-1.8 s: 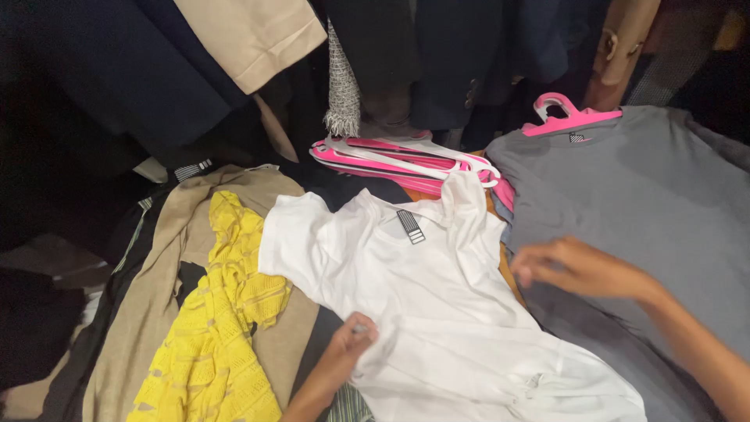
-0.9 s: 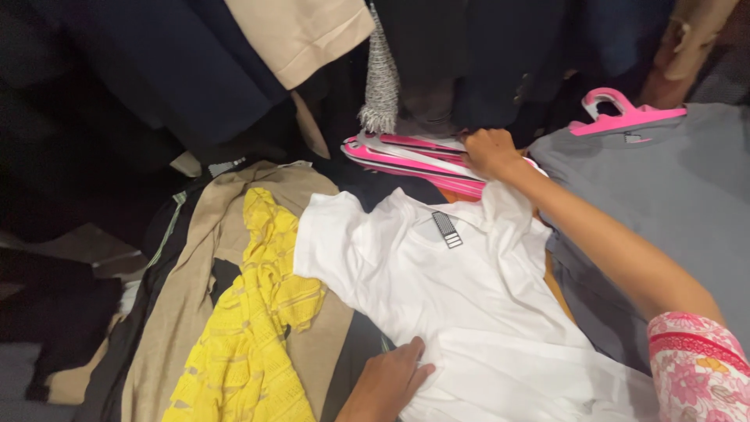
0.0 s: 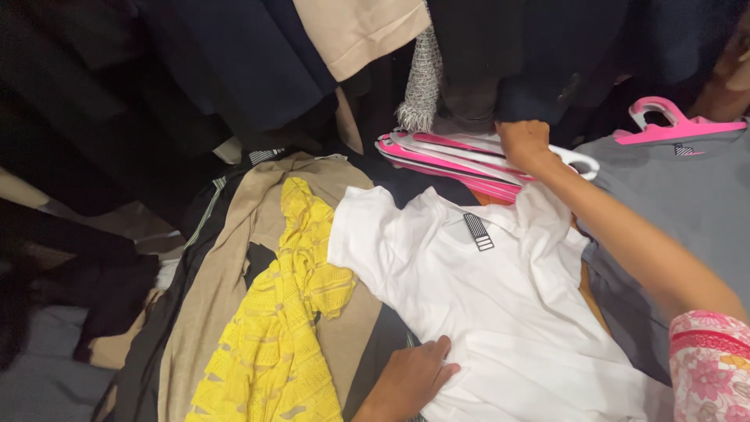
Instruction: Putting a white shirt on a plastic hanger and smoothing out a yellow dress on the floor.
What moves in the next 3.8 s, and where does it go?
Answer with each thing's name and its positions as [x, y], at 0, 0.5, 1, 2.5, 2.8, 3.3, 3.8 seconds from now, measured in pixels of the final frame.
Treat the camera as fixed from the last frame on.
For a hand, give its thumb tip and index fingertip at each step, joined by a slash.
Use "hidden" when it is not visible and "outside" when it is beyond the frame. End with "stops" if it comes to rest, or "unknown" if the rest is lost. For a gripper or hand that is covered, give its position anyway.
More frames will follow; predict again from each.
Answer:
white shirt: [490, 307] [490, 307] [496, 312] [482, 293] [482, 300] [465, 284] [467, 284]
white plastic hanger: [502, 152] [535, 173] [629, 263] [549, 388] [542, 382] [534, 394] [512, 367]
left hand: [456, 369]/[441, 357] [460, 367]/[440, 354] [453, 374]/[472, 330] [479, 249]/[488, 247] [474, 251]/[477, 258] [500, 366]/[522, 315] [467, 347]/[504, 341]
right hand: [509, 132]/[500, 135] [538, 169]/[534, 150] [645, 262]/[647, 226] [559, 367]/[535, 334] [557, 361]/[529, 329] [549, 363]/[566, 347] [548, 328]/[574, 315]

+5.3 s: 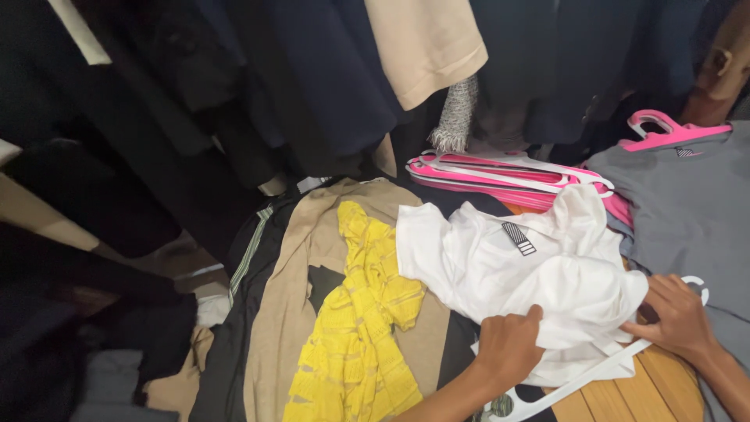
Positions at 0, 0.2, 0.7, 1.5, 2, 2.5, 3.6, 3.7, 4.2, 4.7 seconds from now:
white shirt: [533, 275] [533, 275] [519, 258] [511, 265] [509, 260] [514, 263] [519, 266] [526, 266] [535, 265] [533, 267]
white plastic hanger: [592, 349] [592, 346] [574, 340] [556, 296] [558, 305] [558, 317] [569, 315] [580, 316] [598, 330] [580, 340]
left hand: [532, 345]/[531, 322] [544, 349]/[535, 315] [559, 281]/[557, 264] [517, 299]/[509, 284] [520, 283]/[513, 274] [512, 295]/[514, 273] [507, 299]/[506, 276] [515, 298]/[515, 277] [534, 298]/[550, 272] [572, 334]/[588, 301]
right hand: [615, 316]/[640, 300] [613, 316]/[631, 294] [596, 322]/[631, 292] [569, 295]/[540, 253] [562, 302]/[567, 273] [559, 303]/[556, 261] [572, 292]/[554, 251] [586, 293]/[566, 255] [605, 313]/[596, 264] [631, 317]/[596, 271]

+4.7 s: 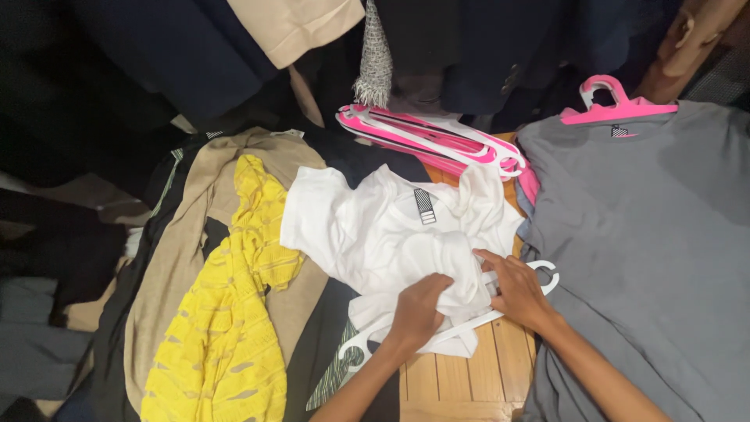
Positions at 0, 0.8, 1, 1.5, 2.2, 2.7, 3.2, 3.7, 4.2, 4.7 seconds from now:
white shirt: [412, 244] [423, 253] [423, 254] [426, 258] [428, 258] [440, 258] [442, 267] [421, 257] stops
white plastic hanger: [448, 312] [461, 310] [461, 312] [461, 310] [466, 308] [488, 307] [478, 319] [475, 302] [467, 300] [467, 303]
left hand: [432, 309]/[449, 283] [469, 351]/[491, 343] [478, 383]/[491, 337] [422, 269]/[400, 250] [409, 270]/[407, 273] [401, 269]/[374, 228] [428, 292]/[408, 247] [292, 259]/[293, 239] [437, 277]/[439, 261] [420, 256]/[421, 238]
right hand: [500, 296]/[478, 252] [504, 294]/[493, 254] [499, 295]/[491, 256] [489, 300]/[499, 264] [496, 296]/[505, 253] [534, 275]/[538, 238] [515, 285]/[520, 246] [510, 285]/[522, 239] [498, 294]/[500, 255] [487, 299]/[496, 263]

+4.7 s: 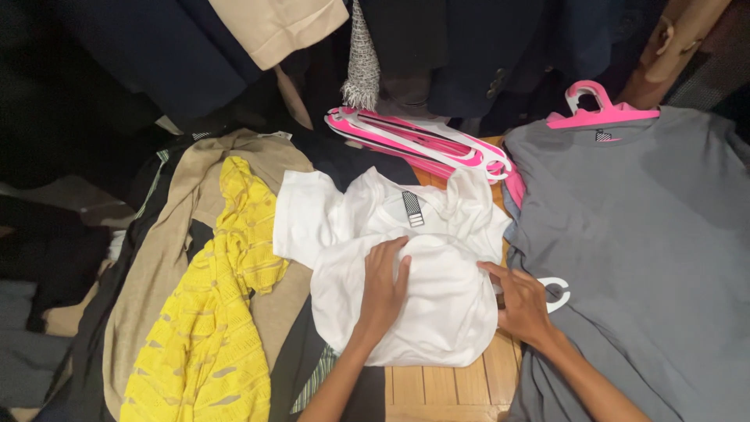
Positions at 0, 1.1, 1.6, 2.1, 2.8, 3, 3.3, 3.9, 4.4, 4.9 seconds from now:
white shirt: [408, 260] [405, 261] [409, 254] [409, 260] [413, 260] [418, 260] [428, 265] [435, 278] [437, 283] [433, 283]
white plastic hanger: [455, 305] [464, 294] [465, 289] [461, 296] [463, 296] [469, 290] [471, 289] [479, 303] [476, 312] [469, 311]
left hand: [406, 258]/[408, 240] [455, 246]/[448, 217] [462, 290]/[458, 263] [453, 282]/[450, 284] [483, 335]/[486, 328] [498, 346]/[499, 351] [493, 363]/[495, 369] [426, 292]/[415, 268] [420, 287]/[422, 288] [412, 292]/[417, 269]
right hand: [475, 301]/[484, 265] [487, 294]/[501, 252] [492, 283]/[507, 244] [489, 293]/[500, 252] [504, 290]/[495, 249] [507, 286]/[501, 246] [513, 281]/[504, 246] [506, 286]/[512, 242] [500, 289]/[504, 246] [502, 289]/[506, 251]

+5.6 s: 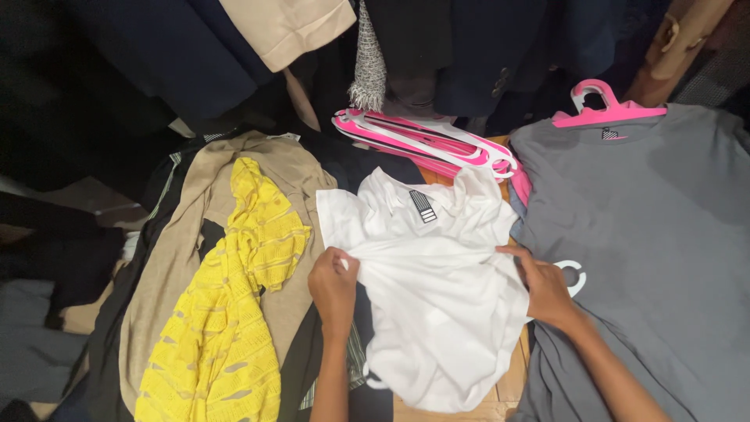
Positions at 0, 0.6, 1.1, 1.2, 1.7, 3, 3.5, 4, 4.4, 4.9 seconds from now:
white shirt: [431, 281] [431, 283] [429, 286] [429, 285] [427, 287] [437, 265] [439, 263] [436, 270] [433, 271] [431, 275]
white plastic hanger: [471, 319] [465, 337] [457, 346] [456, 345] [452, 349] [473, 298] [475, 292] [476, 288] [474, 295] [463, 306]
left hand: [347, 263]/[346, 266] [424, 266]/[427, 259] [413, 254]/[413, 252] [411, 255]/[413, 251] [426, 262]/[423, 261] [456, 285]/[446, 282] [469, 312]/[465, 309] [475, 336]/[473, 340] [472, 321]/[474, 332] [455, 286]/[442, 273]
right hand: [498, 290]/[500, 249] [486, 311]/[483, 270] [477, 320]/[473, 277] [479, 318]/[476, 274] [482, 314]/[468, 278] [500, 285]/[511, 241] [525, 276]/[530, 226] [520, 274]/[519, 229] [510, 283]/[502, 245] [496, 294]/[494, 250]

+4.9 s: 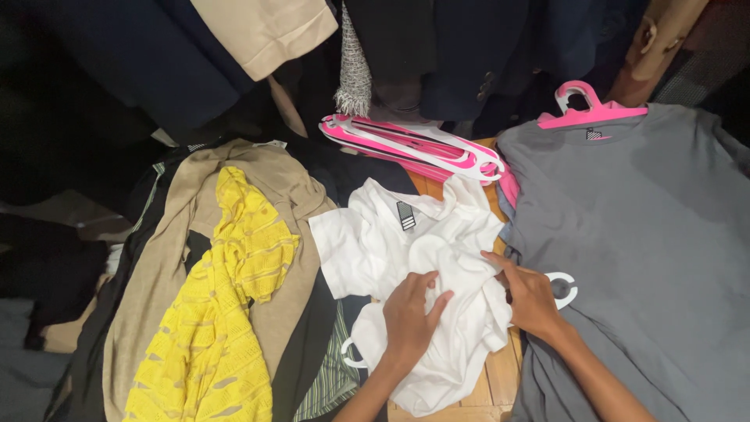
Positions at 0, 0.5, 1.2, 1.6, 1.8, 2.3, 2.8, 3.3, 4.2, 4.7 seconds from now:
white shirt: [424, 281] [424, 283] [436, 283] [439, 298] [441, 301] [441, 304] [438, 303] [439, 295] [458, 294] [471, 289]
white plastic hanger: [457, 311] [456, 313] [475, 293] [475, 309] [475, 317] [467, 324] [469, 317] [474, 306] [491, 292] [499, 294]
left hand: [449, 292]/[435, 278] [457, 302]/[453, 309] [464, 314]/[465, 311] [418, 267]/[415, 249] [432, 256]/[421, 245] [451, 258]/[451, 243] [444, 256]/[432, 242] [460, 266]/[453, 265] [378, 251]/[357, 222] [339, 213]/[314, 194]
right hand: [489, 297]/[487, 253] [494, 295]/[482, 260] [516, 290]/[502, 256] [504, 288]/[499, 257] [503, 288]/[498, 257] [490, 300]/[487, 260] [493, 295]/[488, 254] [501, 287]/[498, 251] [528, 270]/[524, 248] [539, 267]/[533, 244]

